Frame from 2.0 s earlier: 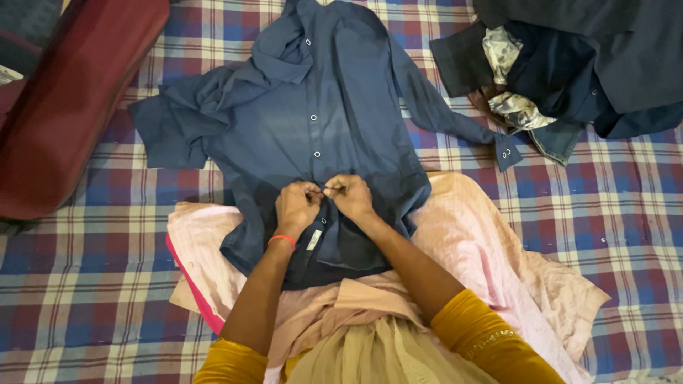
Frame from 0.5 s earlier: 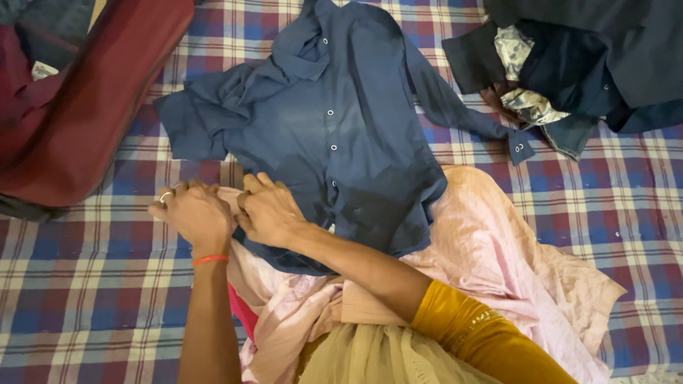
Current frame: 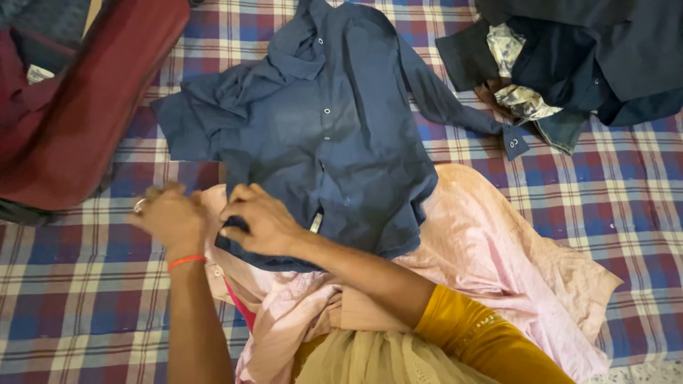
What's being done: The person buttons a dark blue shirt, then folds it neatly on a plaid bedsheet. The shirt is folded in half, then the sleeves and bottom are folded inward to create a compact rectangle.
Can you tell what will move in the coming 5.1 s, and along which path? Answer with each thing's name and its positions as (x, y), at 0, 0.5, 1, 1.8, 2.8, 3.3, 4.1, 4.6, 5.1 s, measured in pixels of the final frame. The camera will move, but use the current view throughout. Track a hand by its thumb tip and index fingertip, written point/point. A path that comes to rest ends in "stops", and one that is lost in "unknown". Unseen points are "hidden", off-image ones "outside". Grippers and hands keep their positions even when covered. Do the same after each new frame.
dark blue button-up shirt: (324, 143) (323, 138) (325, 141) (323, 140) (323, 141) (322, 141) (321, 141) (319, 142) (335, 160)
left hand: (197, 192)/(181, 191) (319, 190)/(317, 178) (323, 160)/(327, 148) (326, 144)/(325, 146) (322, 150)/(317, 152) (320, 152)/(314, 152) (308, 163)/(299, 156) (275, 166)/(240, 148) (268, 181)/(263, 179)
right hand: (226, 233)/(225, 220) (334, 201)/(340, 185) (340, 164)/(344, 159) (331, 153)/(332, 149) (329, 149)/(328, 151) (325, 155)/(326, 152) (351, 159)/(363, 137) (370, 160)/(384, 135) (409, 165)/(409, 159)

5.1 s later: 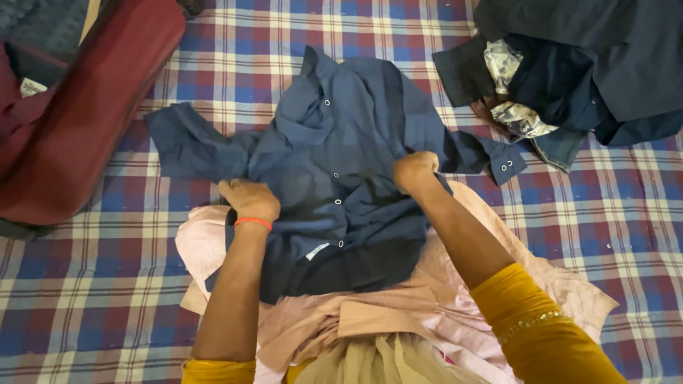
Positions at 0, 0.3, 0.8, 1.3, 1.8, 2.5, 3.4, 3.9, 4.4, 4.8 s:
left hand: (265, 199)/(261, 196) (327, 180)/(325, 175) (340, 180)/(335, 183) (339, 176)/(332, 181) (335, 180)/(331, 183) (332, 183)/(331, 182) (336, 182)/(332, 178) (334, 182)/(331, 169) (287, 180)/(245, 148) (244, 178)/(232, 154)
right hand: (408, 183)/(407, 177) (341, 178)/(340, 174) (342, 180)/(346, 177) (344, 190)/(344, 182) (342, 181)/(341, 175) (343, 185)/(342, 181) (342, 182)/(342, 179) (347, 192)/(349, 185) (386, 175)/(408, 154) (399, 171)/(400, 167)

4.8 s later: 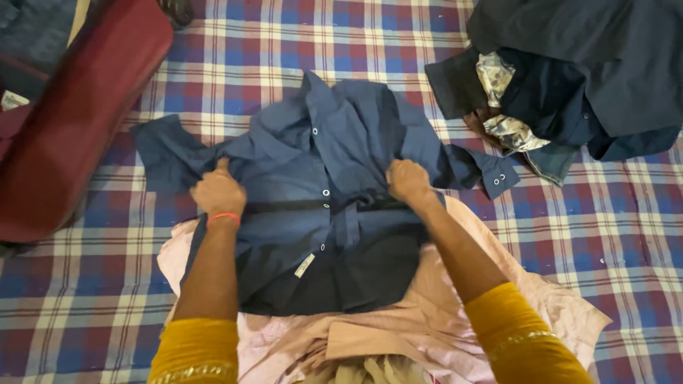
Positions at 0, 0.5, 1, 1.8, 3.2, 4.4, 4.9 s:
dark blue button-up shirt: (322, 194) (323, 206) stops
left hand: (236, 186)/(224, 161) (311, 192)/(312, 172) (294, 159)/(280, 139) (323, 155)/(320, 155) (322, 163)/(324, 166) (317, 162)/(320, 156) (324, 158)/(321, 155)
right hand: (393, 178)/(394, 174) (348, 164)/(343, 153) (344, 172)/(349, 168) (335, 168)/(340, 167) (331, 163)/(329, 158) (324, 171)/(331, 152) (336, 154)/(337, 152)

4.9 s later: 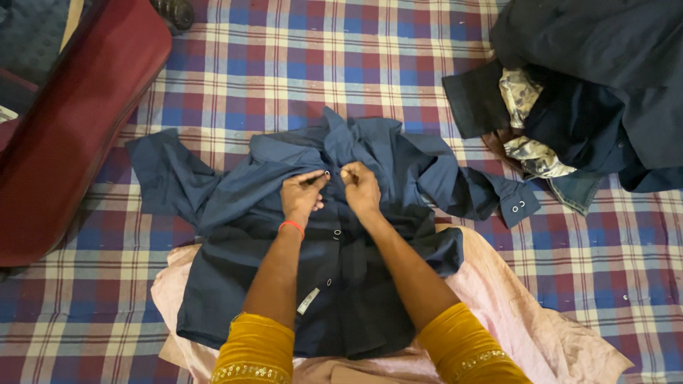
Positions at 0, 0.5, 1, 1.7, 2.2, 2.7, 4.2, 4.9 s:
left hand: (327, 177)/(324, 174) (324, 177)/(323, 176) (326, 176)/(326, 179) (326, 178)/(325, 181) (323, 180)/(325, 180) (323, 176)/(323, 177) (267, 151)/(258, 143) (252, 135)/(247, 141)
right hand: (340, 173)/(341, 170) (331, 181)/(335, 175) (336, 174)/(339, 172) (333, 178)/(333, 175) (331, 181)/(331, 177) (330, 179)/(331, 176) (362, 113)/(368, 106) (365, 113)/(378, 114)

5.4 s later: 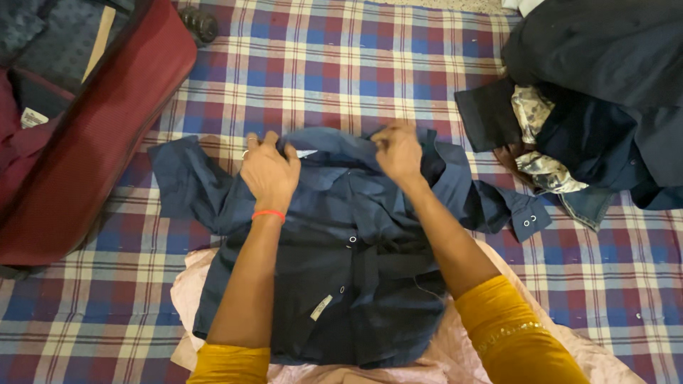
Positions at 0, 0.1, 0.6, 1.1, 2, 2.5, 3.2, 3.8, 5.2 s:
dark blue button-up shirt: (340, 240) (341, 241) (344, 243) (344, 240) (345, 228) (349, 228) (344, 227) (341, 226) (338, 227)
left hand: (289, 145)/(276, 143) (288, 138)/(278, 140) (283, 131)/(276, 139) (291, 125)/(280, 129) (351, 223)/(348, 221) (358, 240)/(352, 240) (352, 234)/(351, 235) (348, 235)/(349, 234) (347, 238)/(334, 232)
right hand: (381, 142)/(377, 142) (359, 150)/(370, 149) (366, 163)/(373, 139) (379, 135)/(383, 140) (372, 203)/(374, 196) (369, 237)/(376, 232) (360, 238)/(362, 232) (364, 236)/(358, 233) (357, 241)/(359, 235)

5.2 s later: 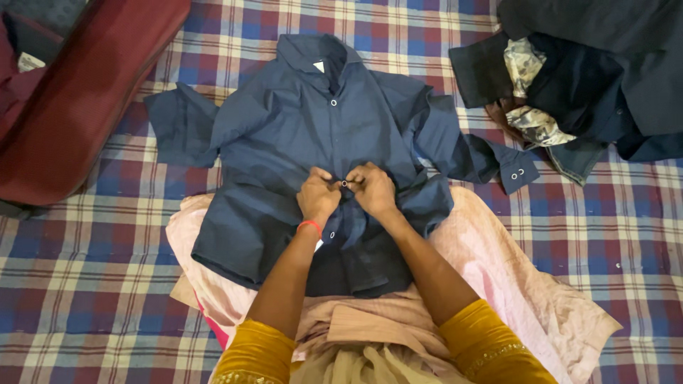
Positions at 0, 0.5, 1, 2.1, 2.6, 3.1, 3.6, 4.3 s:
dark blue button-up shirt: (331, 172) (334, 172) (337, 164) (333, 150) stops
left hand: (339, 183)/(327, 178) (276, 175)/(213, 152) (249, 112)/(222, 109) (330, 155)/(336, 148) (333, 135)/(329, 136) (335, 138)/(333, 139) (333, 138)/(333, 138) (328, 136)/(324, 145)
right hand: (348, 184)/(350, 178) (383, 158)/(410, 120) (405, 93)/(410, 85) (343, 136)/(351, 130) (343, 140)/(347, 136) (344, 138)/(346, 136) (342, 140)/(341, 137) (338, 144)/(339, 139)

